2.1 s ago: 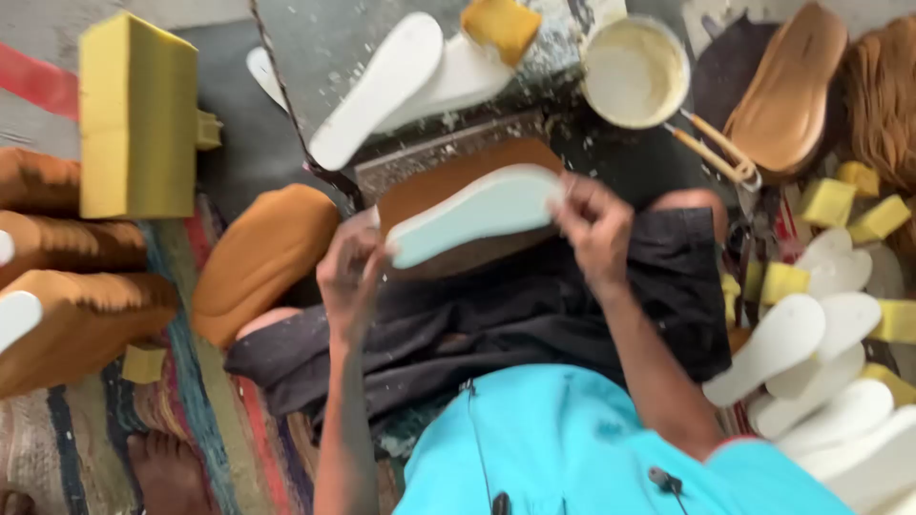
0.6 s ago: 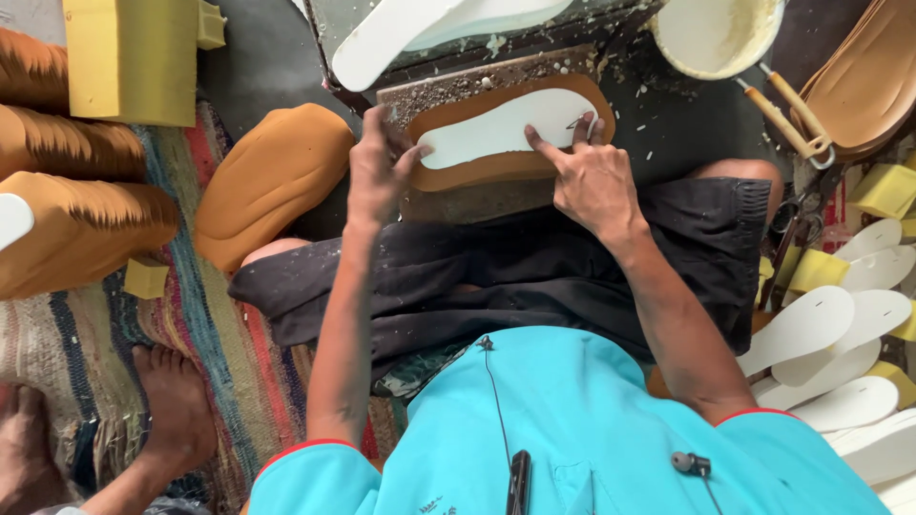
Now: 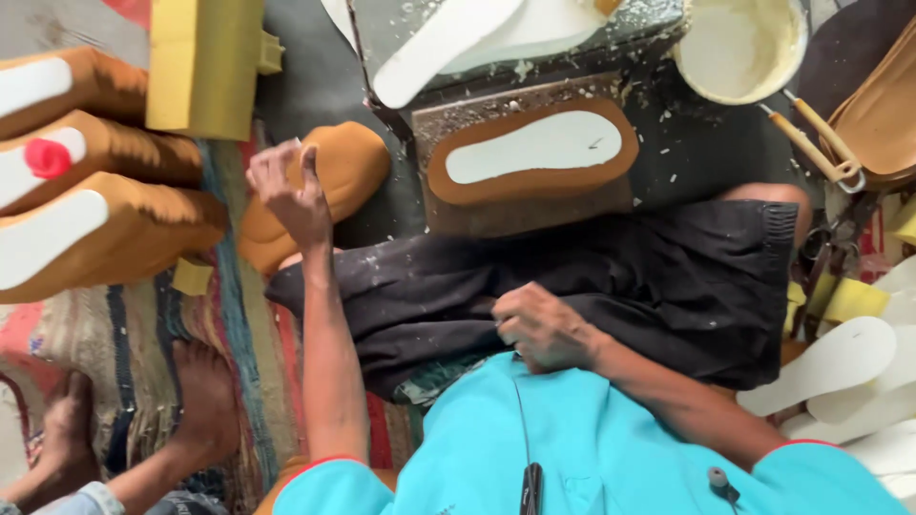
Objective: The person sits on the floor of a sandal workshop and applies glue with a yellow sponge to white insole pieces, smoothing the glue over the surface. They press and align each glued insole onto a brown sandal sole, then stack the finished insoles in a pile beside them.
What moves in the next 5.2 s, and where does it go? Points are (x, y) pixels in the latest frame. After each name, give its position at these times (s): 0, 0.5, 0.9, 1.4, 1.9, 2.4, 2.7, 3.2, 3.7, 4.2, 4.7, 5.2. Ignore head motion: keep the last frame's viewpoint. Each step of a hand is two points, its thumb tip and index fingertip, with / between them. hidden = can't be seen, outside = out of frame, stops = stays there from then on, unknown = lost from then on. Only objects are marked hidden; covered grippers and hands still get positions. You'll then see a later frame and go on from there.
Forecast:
white insole: (447, 34) (447, 34) (447, 34) (447, 34) (447, 34) (447, 34) (447, 34) (447, 34) outside outside outside outside
brown sandal sole: (322, 186) (321, 191) (287, 154) (206, 31) (482, 227) (510, 130) (516, 135) (527, 113) stops
yellow glue sponge: (604, 4) (604, 4) (604, 4) (604, 4) (604, 4) (604, 4) (604, 4) (604, 4) (604, 4) outside (751, 91) (762, 95)
left hand: (307, 146)/(296, 143) (323, 158)/(317, 156) (269, 161)/(261, 149) (177, 32)/(168, 34) (476, 237)/(473, 203) (421, 133)/(410, 108) (427, 144)/(424, 124) (431, 127)/(415, 115) (415, 42)/outside outside (462, 29)/outside outside
right hand: (521, 317)/(517, 311) (536, 296)/(525, 280) (513, 271)/(521, 253) (306, 339)/(279, 315) (539, 218)/(530, 198) (592, 113)/(599, 101) (588, 125)/(610, 103) (670, 126)/(681, 124) (662, 48)/(683, 57) outside (737, 119)/(727, 97) (732, 116)/(720, 90)

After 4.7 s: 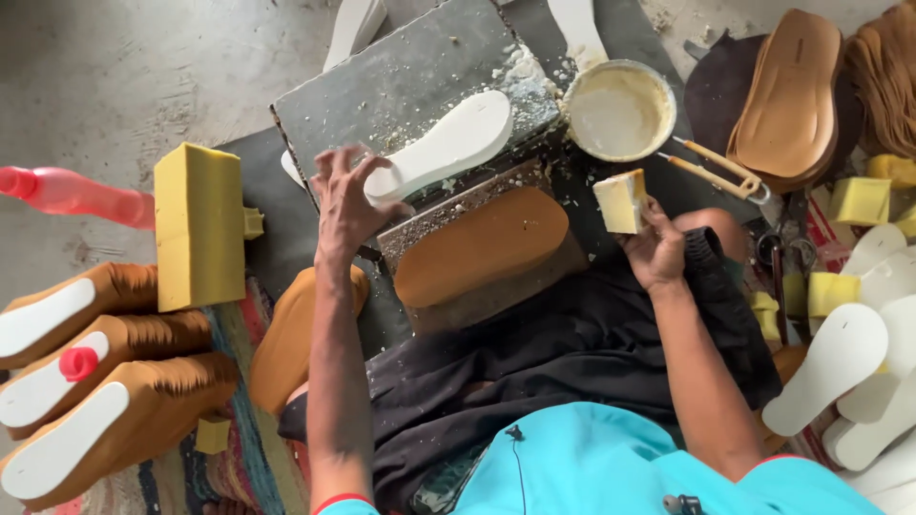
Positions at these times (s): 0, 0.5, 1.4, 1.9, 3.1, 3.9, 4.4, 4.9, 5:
white insole: (441, 149) (467, 135) (441, 145) (450, 146) (446, 118) (425, 156) stops
yellow glue sponge: (621, 202) (633, 202) (626, 202) (627, 199) (514, 10) (614, 106) (630, 88) (457, 124) (518, 95)
left hand: (404, 202)/(388, 163) (483, 153)/(451, 81) (410, 203)/(371, 151) (414, 217)/(394, 178) (461, 152)/(458, 119) (381, 209)/(371, 179) (386, 211)/(380, 186) (375, 210)/(382, 194) (382, 212)/(385, 197)
right hand: (651, 206)/(638, 191) (647, 205)/(631, 186) (650, 200)/(631, 184) (649, 201)/(632, 186) (524, 32)/(511, 11) (619, 117)/(609, 111) (652, 101)/(649, 70) (484, 130)/(451, 141) (527, 104)/(496, 104)

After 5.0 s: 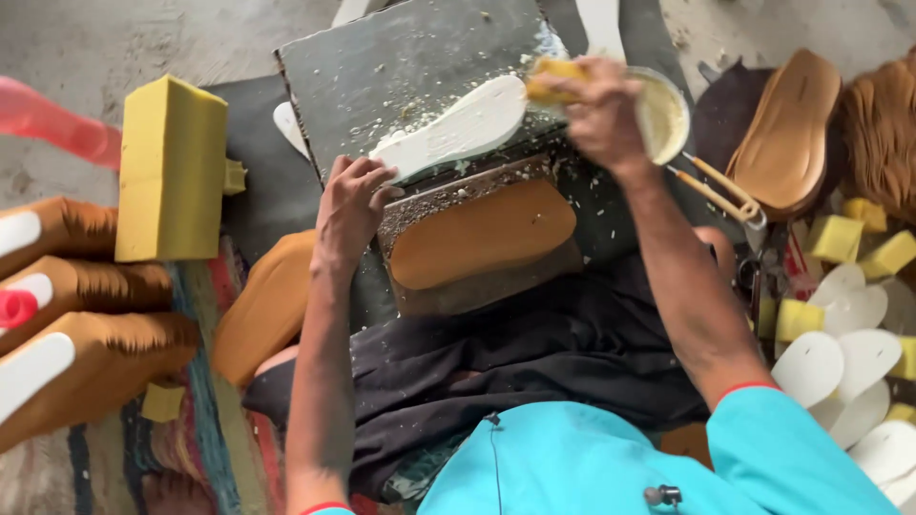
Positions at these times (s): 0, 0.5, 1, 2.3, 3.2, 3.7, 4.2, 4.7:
white insole: (449, 133) (449, 133) (449, 133) (449, 131) (401, 156) (508, 238) (488, 241) (485, 243)
yellow glue sponge: (552, 82) (528, 71) (408, 208) (522, 186) (489, 141) stops
left hand: (386, 188)/(392, 172) (386, 177)/(387, 161) (492, 89)/(513, 50) (403, 122)/(394, 113) (301, 210)/(290, 200) (426, 283)/(397, 254) (420, 269)/(393, 252) (430, 266)/(404, 251)
right hand: (547, 95)/(517, 91) (530, 97)/(526, 66) (401, 245)/(397, 222) (532, 193)/(516, 149) (507, 107)/(521, 55) (585, 216)/(602, 208) (551, 230)/(569, 212) (562, 257)/(530, 230)

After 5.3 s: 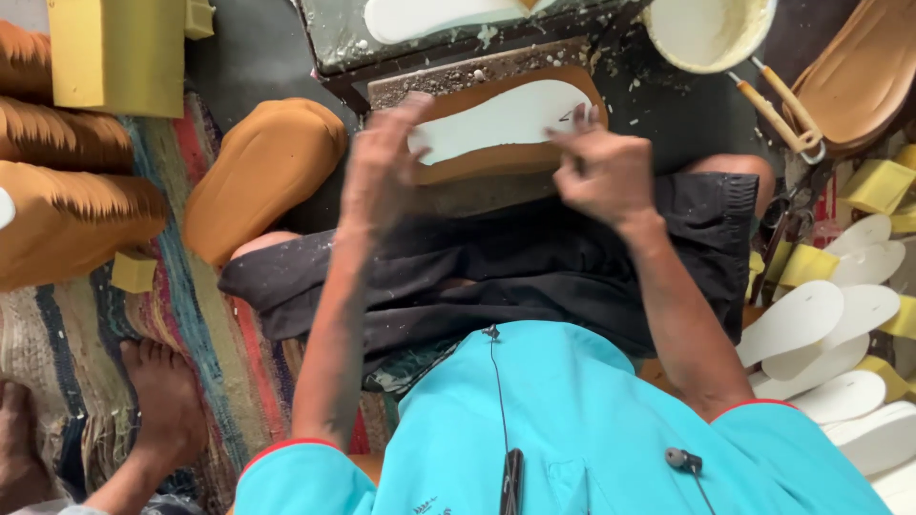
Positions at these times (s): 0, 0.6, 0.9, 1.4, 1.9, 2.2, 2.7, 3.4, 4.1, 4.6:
white insole: (501, 122) (538, 139) (538, 139) hidden hidden hidden hidden hidden hidden hidden
brown sandal sole: (265, 179) (282, 156) (516, 251) (538, 104) (509, 122) (519, 139) stops
left hand: (400, 157)/(421, 105) (263, 173)/(264, 163) (451, 252)/(490, 240) (425, 128)/(418, 102) (405, 150)/(395, 144) (390, 111)/(374, 93) (393, 64)/(388, 40) (400, 62)/(396, 36) (406, 34)/outside outside
right hand: (577, 169)/(551, 126) (670, 168)/(668, 168) (514, 245)/(515, 186) (607, 93)/(616, 79) (569, 123)/(584, 114) (603, 75)/(628, 80) (731, 1)/outside (480, 14)/outside outside (383, 99)/(398, 61)

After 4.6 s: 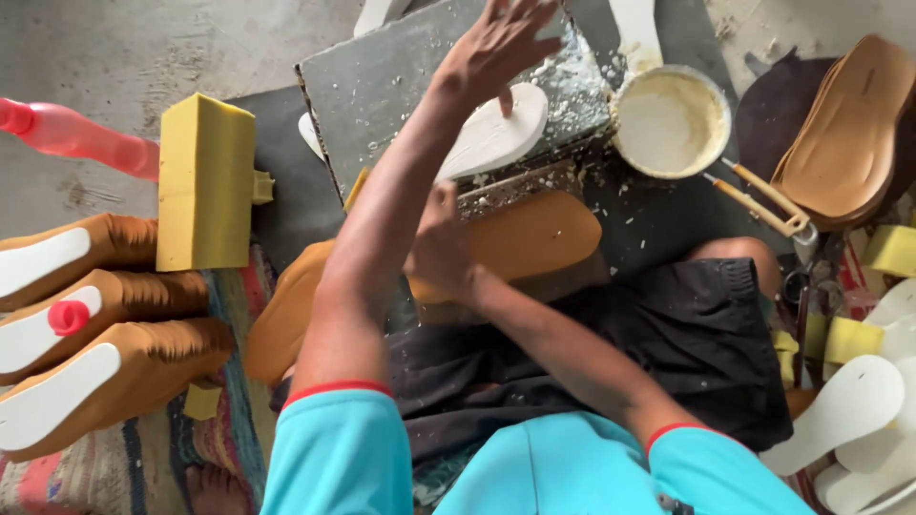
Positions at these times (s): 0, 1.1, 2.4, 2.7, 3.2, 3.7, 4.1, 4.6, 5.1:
white insole: (484, 140) (484, 140) (320, 267) (396, 303) (504, 249) (498, 255) (500, 257) (503, 261) (501, 252)
yellow glue sponge: (359, 190) (522, 83) (480, 164) stops
left hand: (510, 105)/(559, 46) (386, 206)/(392, 181) (278, 314)/(272, 305) (306, 336)/(307, 335) (421, 278)/(401, 258) (425, 274)/(403, 258) (433, 279)/(410, 263) (439, 284)/(417, 261) (310, 306)/(313, 303)
right hand: (384, 237)/(395, 207) (520, 102)/(520, 77) (466, 149)/(479, 97) (467, 223)/(462, 201) (585, 227)/(602, 207) (565, 239)/(577, 232) (571, 281)/(525, 241) (559, 289)/(517, 251) (505, 404)/(502, 394)

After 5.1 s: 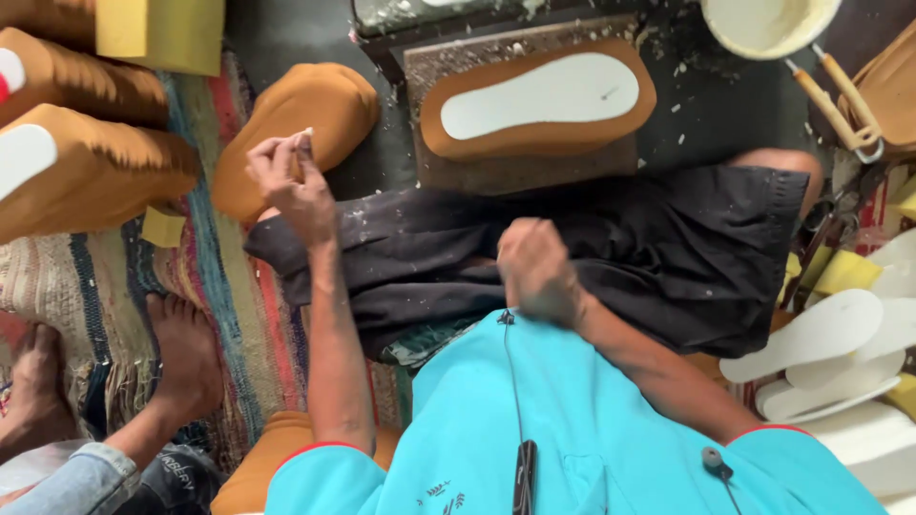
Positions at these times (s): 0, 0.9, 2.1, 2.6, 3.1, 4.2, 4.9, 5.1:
brown sandal sole: (298, 132) (291, 128) (539, 79) (544, 90) stops
left hand: (302, 137)/(306, 135) (276, 122)/(276, 100) (431, 107)/(424, 79) (386, 101)/(374, 84) (308, 111)/(327, 139) (345, 65)/(301, 41) (386, 47)/outside outside
right hand: (511, 273)/(511, 262) (589, 167)/(608, 166) (620, 66)/(626, 48) (651, 58)/(678, 43) (728, 65)/(718, 80) (751, 127)/(734, 132) (719, 159)/(710, 158) (715, 152)/(708, 151)

